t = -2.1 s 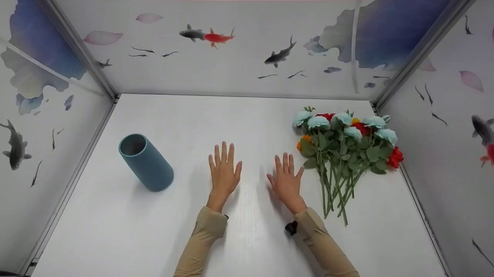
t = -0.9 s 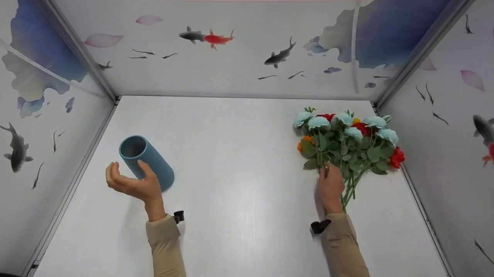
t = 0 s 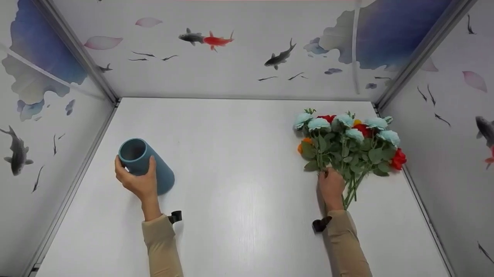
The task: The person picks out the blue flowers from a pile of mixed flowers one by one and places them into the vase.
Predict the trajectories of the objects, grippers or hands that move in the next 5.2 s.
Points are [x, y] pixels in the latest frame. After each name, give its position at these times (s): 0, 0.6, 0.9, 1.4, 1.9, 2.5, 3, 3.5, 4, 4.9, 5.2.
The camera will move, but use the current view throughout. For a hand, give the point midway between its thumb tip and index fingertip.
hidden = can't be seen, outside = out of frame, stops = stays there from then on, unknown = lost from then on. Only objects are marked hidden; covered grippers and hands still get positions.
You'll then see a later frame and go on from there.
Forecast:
teal ceramic vase: [148, 166] [156, 165] [165, 164] [166, 164] [166, 164] [174, 163] [185, 162] [192, 163] [203, 162] [228, 163] [233, 164]
light blue flower stem: [317, 142] [317, 142] [317, 142] [319, 136] [315, 123] [309, 119] [306, 120] [306, 118] [300, 119] [292, 118] [291, 116]
left hand: [141, 157] [150, 156] [158, 156] [160, 155] [162, 155] [171, 155] [183, 155] [191, 154] [203, 154] [229, 155] [234, 156]
right hand: [325, 172] [323, 172] [324, 172] [322, 167] [320, 158] [314, 158] [311, 158] [310, 158] [305, 159] [294, 159] [293, 159]

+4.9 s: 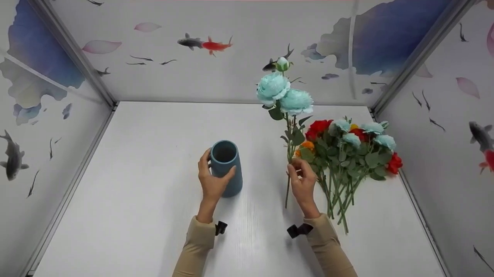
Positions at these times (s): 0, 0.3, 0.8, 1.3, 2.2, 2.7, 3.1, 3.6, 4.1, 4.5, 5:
light blue flower stem: [290, 122] [289, 121] [282, 119] [278, 112] [264, 107] [261, 107] [253, 100] [236, 75] [221, 61] [217, 59] [217, 66]
left hand: [228, 159] [233, 160] [231, 161] [249, 172] [265, 169] [263, 170] [260, 167] [250, 151] [242, 140] [239, 136] [236, 139]
right hand: [292, 163] [291, 163] [283, 163] [278, 158] [266, 156] [263, 157] [269, 155] [291, 163] [308, 170] [311, 173] [311, 174]

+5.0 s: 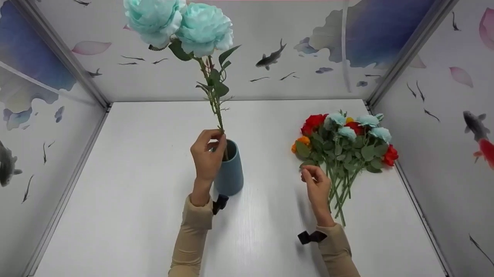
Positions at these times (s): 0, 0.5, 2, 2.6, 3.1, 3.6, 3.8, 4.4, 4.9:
light blue flower stem: [208, 63] [210, 71] [218, 89] [215, 90] [213, 93] [203, 92] [209, 92] [222, 105] [226, 112]
left hand: [229, 137] [228, 141] [229, 149] [228, 148] [228, 146] [228, 145] [230, 146] [230, 150] [228, 154]
right hand: [306, 169] [306, 170] [327, 176] [338, 179] [340, 179] [338, 178] stops

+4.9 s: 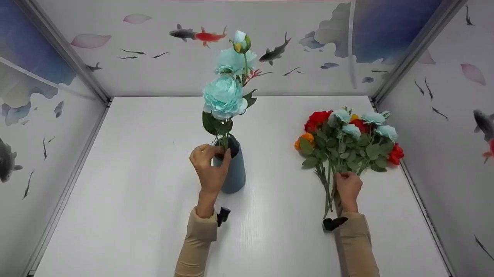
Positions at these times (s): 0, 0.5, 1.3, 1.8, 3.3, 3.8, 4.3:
light blue flower stem: [228, 108] [227, 116] [236, 127] [234, 124] [244, 153] stops
light blue flower stem: [345, 141] [345, 141] [345, 141] [345, 141] [349, 128] [349, 125] [349, 122]
left hand: [231, 152] [229, 155] [225, 153] [225, 151] [222, 158] [229, 167] [241, 173]
right hand: [340, 174] [340, 174] [340, 174] [340, 173] [342, 165] [341, 163] [340, 161]

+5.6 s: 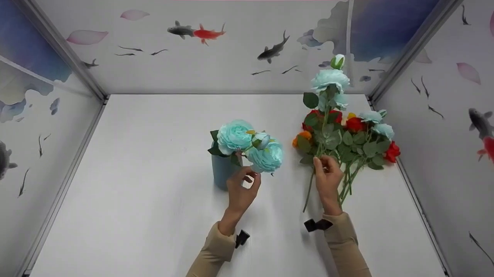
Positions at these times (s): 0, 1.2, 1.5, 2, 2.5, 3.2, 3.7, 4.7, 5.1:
light blue flower stem: [325, 117] [307, 116] [304, 117] [296, 117] [291, 119] [290, 120] [290, 122] stops
left hand: [262, 174] [268, 175] [271, 175] [277, 178] [282, 181] stops
right hand: [319, 159] [302, 160] [299, 161] [292, 163] [289, 164] [287, 165] stops

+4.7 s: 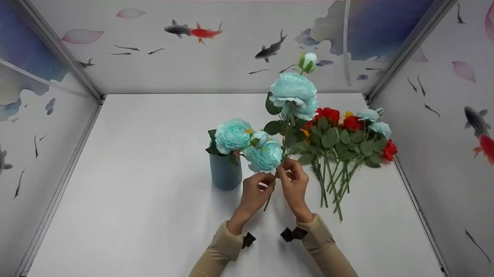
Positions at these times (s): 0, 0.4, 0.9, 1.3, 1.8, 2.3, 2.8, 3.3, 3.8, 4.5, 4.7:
light blue flower stem: [289, 123] [291, 123] [287, 120] [282, 117] [278, 115] [225, 116] [149, 111] [146, 91] [150, 91] [164, 94] [171, 94]
left hand: [278, 181] [278, 181] [277, 180] [276, 177] [269, 183] [243, 183] [213, 159] [210, 141] [210, 134] [213, 133] [214, 134]
right hand: [283, 166] [284, 166] [289, 165] [290, 166] [289, 166] [288, 166] [286, 167] [289, 168] [294, 167] [303, 167] [304, 167]

